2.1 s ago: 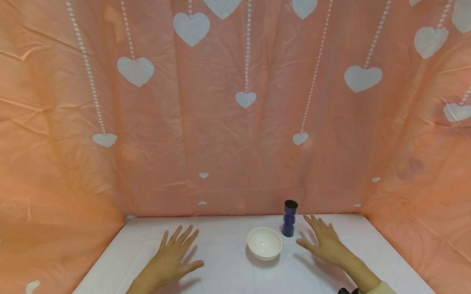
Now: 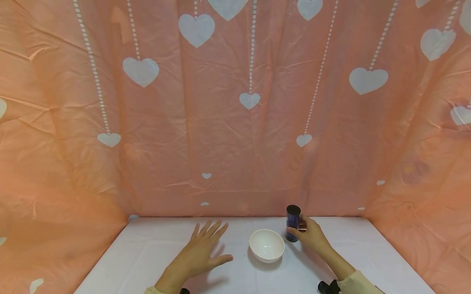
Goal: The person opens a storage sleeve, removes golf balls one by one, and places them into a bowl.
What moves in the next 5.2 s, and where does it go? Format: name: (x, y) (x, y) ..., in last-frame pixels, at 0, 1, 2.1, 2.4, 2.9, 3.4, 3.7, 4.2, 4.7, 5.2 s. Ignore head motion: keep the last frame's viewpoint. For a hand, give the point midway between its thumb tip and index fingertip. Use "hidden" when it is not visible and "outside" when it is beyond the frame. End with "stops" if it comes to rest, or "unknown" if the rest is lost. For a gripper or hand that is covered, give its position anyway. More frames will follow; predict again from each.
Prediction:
clear plastic golf ball sleeve: (293, 225) (291, 228) (277, 247) (276, 250) (274, 254) (271, 260) stops
black round cap: (294, 210) (279, 217) (260, 239) (258, 245) (256, 248) (252, 256) stops
purple golf ball: (293, 217) (285, 223) (268, 243) (266, 248) (265, 251) (261, 258) stops
purple golf ball: (292, 226) (293, 230) (279, 249) (278, 252) (277, 255) (274, 260) stops
purple golf ball: (291, 235) (301, 237) (290, 254) (289, 255) (288, 259) (285, 263) stops
left hand: (227, 241) (236, 237) (250, 240) (254, 245) (256, 248) (254, 258) (253, 261) (252, 263) (254, 256) (252, 259)
right hand: (288, 223) (283, 230) (270, 251) (270, 254) (269, 258) (266, 264) stops

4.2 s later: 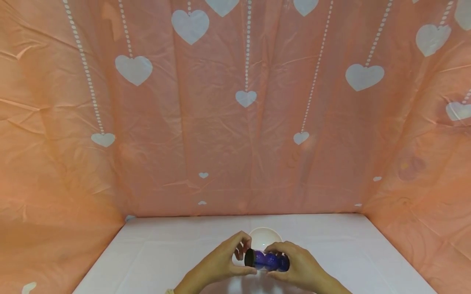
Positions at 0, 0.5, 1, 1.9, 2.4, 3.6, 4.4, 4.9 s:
left hand: (250, 262) (252, 255) (250, 259) (248, 257) (249, 260) (251, 253) (245, 254) (244, 255)

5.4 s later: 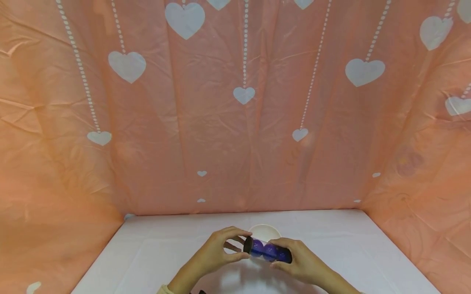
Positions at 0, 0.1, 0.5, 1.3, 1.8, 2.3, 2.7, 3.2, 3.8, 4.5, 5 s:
clear plastic golf ball sleeve: (269, 251) (269, 251) (269, 250) (268, 246) (269, 248) (270, 247) (271, 245) (274, 243) stops
black round cap: (248, 245) (247, 246) (248, 244) (246, 240) (245, 242) (241, 235) (237, 234) (233, 237) (231, 244) (228, 250) (226, 251)
purple golf ball: (257, 247) (256, 248) (256, 247) (255, 244) (254, 245) (254, 244) (256, 242) (259, 240) stops
purple golf ball: (270, 252) (270, 252) (270, 251) (270, 247) (269, 248) (270, 247) (271, 245) (274, 243) stops
purple golf ball: (283, 255) (283, 255) (283, 254) (284, 251) (283, 252) (284, 250) (285, 249) (287, 246) stops
left hand: (248, 246) (248, 248) (248, 246) (246, 241) (245, 244) (240, 237) (236, 236) (233, 237) (229, 245) (226, 251) (223, 251)
right hand: (265, 258) (265, 258) (265, 256) (266, 253) (266, 253) (267, 252) (268, 250) (271, 248) stops

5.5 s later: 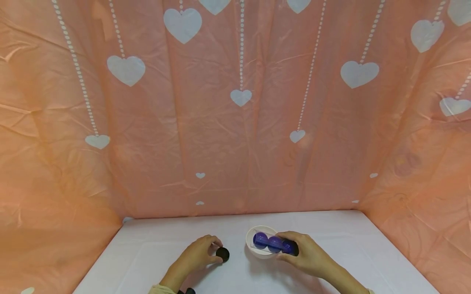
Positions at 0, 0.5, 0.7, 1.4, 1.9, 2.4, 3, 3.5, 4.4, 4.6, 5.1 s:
purple golf ball: (260, 240) (260, 241) (259, 243) (257, 245) (257, 247) (258, 248) (258, 249) (257, 248) (250, 248) (249, 247) (245, 242)
purple golf ball: (274, 243) (274, 244) (274, 246) (272, 248) (272, 248) (273, 249) (273, 249) (273, 247) (265, 248) (264, 247) (268, 246)
left hand: (219, 255) (223, 249) (228, 244) (243, 242) (247, 246) (248, 248) (249, 249) (248, 248) (248, 249) (247, 248) (244, 243)

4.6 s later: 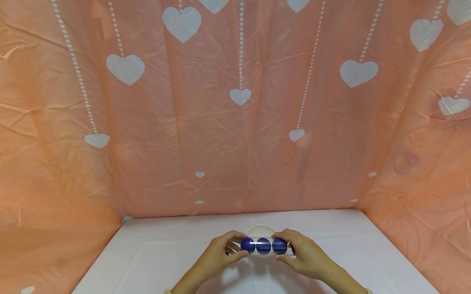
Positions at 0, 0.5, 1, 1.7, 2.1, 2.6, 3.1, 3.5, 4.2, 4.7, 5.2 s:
purple golf ball: (248, 246) (244, 241) (241, 237) (249, 238) (253, 239) (255, 240) (261, 249) stops
purple golf ball: (263, 246) (268, 244) (275, 244) (275, 245) (275, 245) (275, 246) stops
purple golf ball: (280, 246) (288, 246) (290, 245) (290, 246) stops
left hand: (246, 247) (243, 242) (241, 237) (248, 238) (251, 240) (252, 242) (250, 240) (248, 239) (246, 241) (249, 246) (249, 249)

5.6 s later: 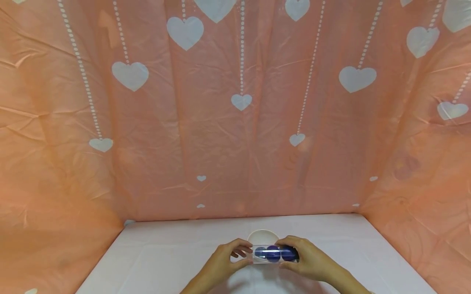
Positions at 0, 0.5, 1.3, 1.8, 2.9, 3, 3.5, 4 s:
purple golf ball: (273, 253) (261, 253) (252, 253) (251, 255) (248, 241) (248, 241) (250, 238) (253, 238)
purple golf ball: (288, 253) (278, 253) (268, 253) stops
left hand: (251, 254) (252, 254) (250, 255) (250, 256) (246, 242) (247, 241) (249, 239) (251, 239)

